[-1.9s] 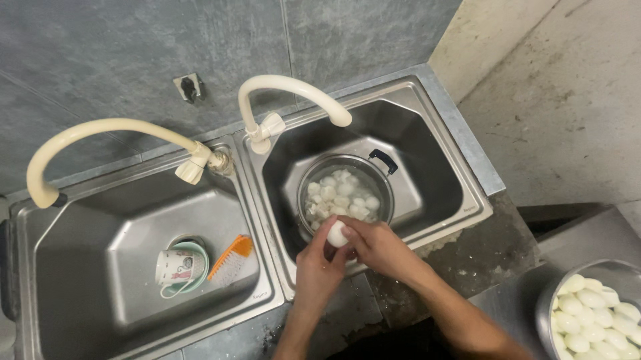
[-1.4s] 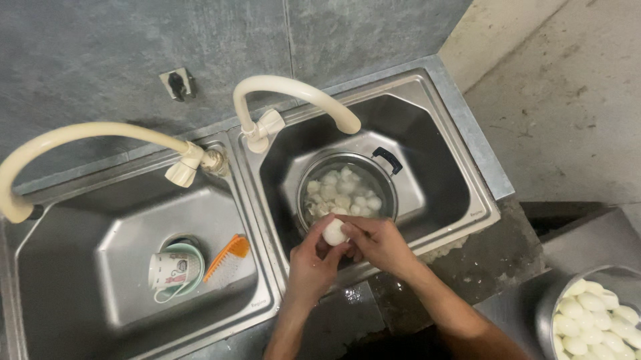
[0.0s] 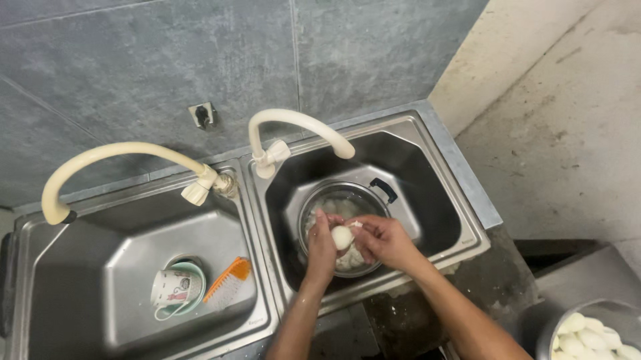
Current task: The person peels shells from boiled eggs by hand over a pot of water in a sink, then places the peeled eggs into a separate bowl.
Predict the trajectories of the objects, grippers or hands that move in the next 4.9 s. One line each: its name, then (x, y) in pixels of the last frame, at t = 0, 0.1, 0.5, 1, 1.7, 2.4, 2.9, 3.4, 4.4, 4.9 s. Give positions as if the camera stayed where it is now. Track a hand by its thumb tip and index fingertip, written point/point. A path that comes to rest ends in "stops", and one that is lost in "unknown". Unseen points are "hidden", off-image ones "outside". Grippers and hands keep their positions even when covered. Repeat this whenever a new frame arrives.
white boiled egg: (342, 237) (341, 241) (332, 238) (326, 248) (324, 246) (338, 247) (318, 244) (345, 211) (338, 222) (393, 237)
left hand: (319, 214)/(342, 223) (316, 218)/(342, 227) (307, 229)/(331, 227) (307, 228)/(332, 235) (305, 225)/(330, 230) (341, 242)/(343, 236) (305, 233)/(330, 237) (332, 221)/(330, 213) (330, 215)/(334, 224) (331, 216)/(328, 216)
right hand: (355, 234)/(347, 229) (360, 229)/(355, 226) (334, 251)/(333, 222) (358, 235)/(365, 211) (355, 243)/(357, 216) (337, 262)/(338, 230) (355, 238)/(355, 214) (338, 216)/(347, 202) (332, 237)/(332, 210) (386, 246)/(394, 227)

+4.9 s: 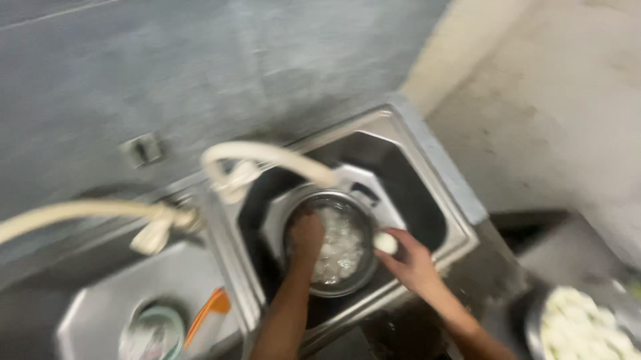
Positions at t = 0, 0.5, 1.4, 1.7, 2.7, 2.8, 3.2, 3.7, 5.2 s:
white boiled egg: (386, 243) (545, 320) hidden hidden hidden hidden hidden hidden hidden
white boiled egg: hidden hidden (330, 243) (324, 260) (329, 273) (327, 270) (320, 253) (313, 219) (307, 264)
left hand: (314, 220)/(311, 219) (291, 212)/(285, 211) (331, 259)/(321, 232) (321, 279)/(304, 248) (343, 285)/(322, 253) (340, 283)/(319, 251) (327, 263)/(318, 237) (317, 224)/(313, 212) (284, 243)/(317, 248)
right hand: (379, 254)/(385, 232) (531, 316)/(563, 313) (333, 255)/(328, 232) (328, 270)/(325, 249) (341, 263)/(334, 262) (340, 265)/(332, 259) (340, 244)/(335, 245) (331, 230)/(328, 209) (346, 250)/(349, 210)

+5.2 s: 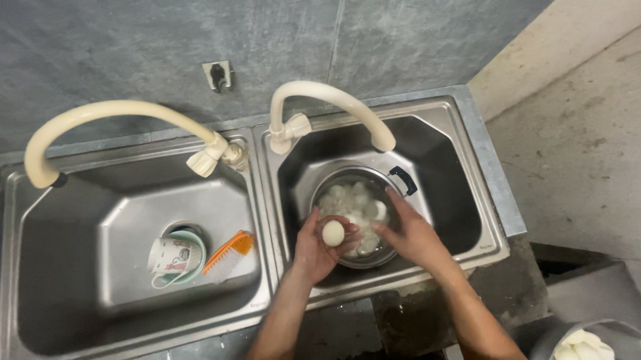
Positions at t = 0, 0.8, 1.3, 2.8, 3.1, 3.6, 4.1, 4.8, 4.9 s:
white boiled egg: (333, 233) (361, 243) (355, 243) (360, 214) (429, 233) outside hidden hidden hidden
white boiled egg: hidden hidden hidden hidden hidden hidden (371, 228) (366, 249) (365, 249)
left hand: (316, 208)/(345, 221) (351, 238)/(361, 227) (343, 235)/(353, 225) (345, 207)/(338, 202) (360, 218)/(364, 210) (373, 229)/(364, 214) (370, 252)/(354, 215) (372, 265)/(360, 230) (372, 265)/(359, 229)
right hand: (375, 229)/(389, 191) (374, 248)/(369, 237) (376, 237)/(372, 229) (352, 220)/(352, 204) (437, 226)/(427, 218) outside (366, 236)/(365, 217) (369, 254)/(366, 232) (376, 248)/(368, 233)

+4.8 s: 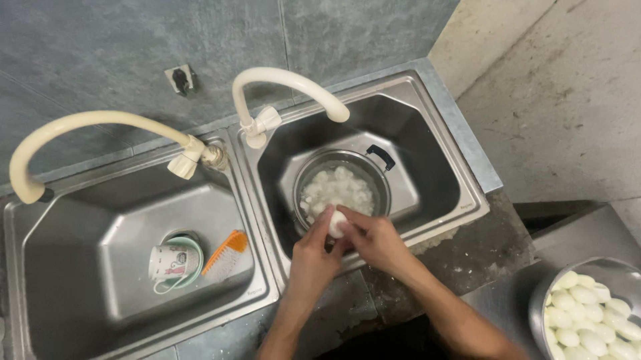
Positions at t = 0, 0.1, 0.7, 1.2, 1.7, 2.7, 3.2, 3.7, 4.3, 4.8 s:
white boiled egg: (338, 223) (336, 223) (329, 217) (326, 191) (330, 211) (319, 221) (321, 210) (346, 175) (408, 206) (571, 290)
left hand: (345, 238)/(328, 206) (345, 237)/(327, 205) (335, 231)/(323, 203) (332, 197)/(321, 183) (314, 194)/(331, 200) (303, 201)/(326, 200) (310, 204)/(317, 197) (325, 186)/(320, 172) (334, 189)/(322, 174) (349, 191)/(335, 193)
right hand: (340, 227)/(337, 208) (346, 220)/(338, 209) (345, 207)/(341, 206) (335, 191)/(334, 179) (350, 206)/(341, 197) (342, 225)/(347, 192) (351, 212)/(351, 204) (342, 182)/(346, 165) (406, 202)/(402, 196) (555, 280)/(571, 274)

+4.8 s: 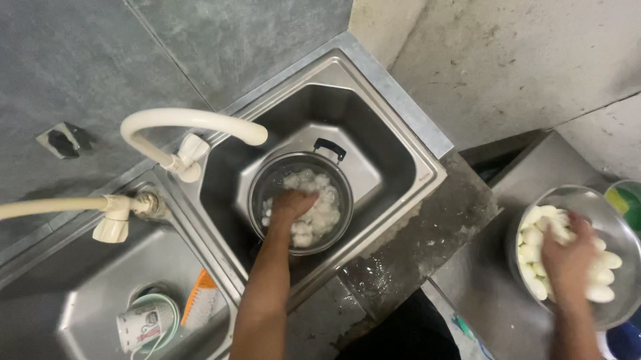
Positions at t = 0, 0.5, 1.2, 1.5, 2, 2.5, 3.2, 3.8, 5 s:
white boiled egg: hidden hidden (283, 202) (291, 197) (306, 187) (321, 178) (411, 206) (360, 236) (303, 243)
white boiled egg: hidden hidden hidden (246, 208) (289, 192) (328, 198) (416, 229) (372, 259) (337, 206)
white boiled egg: hidden hidden hidden hidden hidden hidden hidden (324, 229) (292, 205)
left hand: (319, 192)/(306, 197) (300, 208)/(303, 195) (257, 216)/(258, 209) (254, 205)/(252, 196) (294, 201)/(283, 187) (289, 203)/(292, 183) (284, 210)/(276, 198) (313, 216)/(326, 218) (288, 200)/(284, 194)
right hand: (545, 227)/(559, 216) (326, 212)/(317, 201) (272, 210)/(275, 201) (261, 179)/(258, 182) (302, 182)/(307, 178) (311, 178)/(311, 171) (410, 204)/(403, 195) (363, 228)/(354, 225) (303, 257)/(294, 236)

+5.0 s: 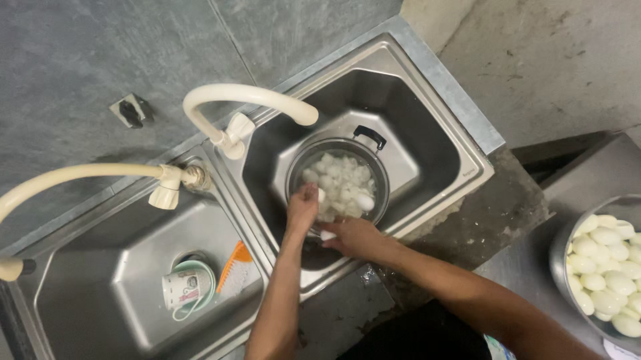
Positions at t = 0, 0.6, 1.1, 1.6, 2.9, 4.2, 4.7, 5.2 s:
white boiled egg: (327, 234) (340, 228) (338, 230) (304, 213) (319, 227) (301, 223) (301, 212) (320, 187)
left hand: (315, 190)/(312, 184) (350, 239)/(329, 210) (350, 247)/(329, 213) (305, 218)/(301, 200) (280, 206)/(312, 209) (307, 227)/(297, 209) (289, 215)/(295, 203) (330, 193)/(320, 179)
right hand: (326, 248)/(319, 226) (339, 237)/(336, 206) (347, 226)/(336, 217) (350, 178)/(345, 176) (329, 239)/(316, 218) (305, 243)/(308, 221) (315, 231)/(310, 205) (346, 196)/(346, 170)

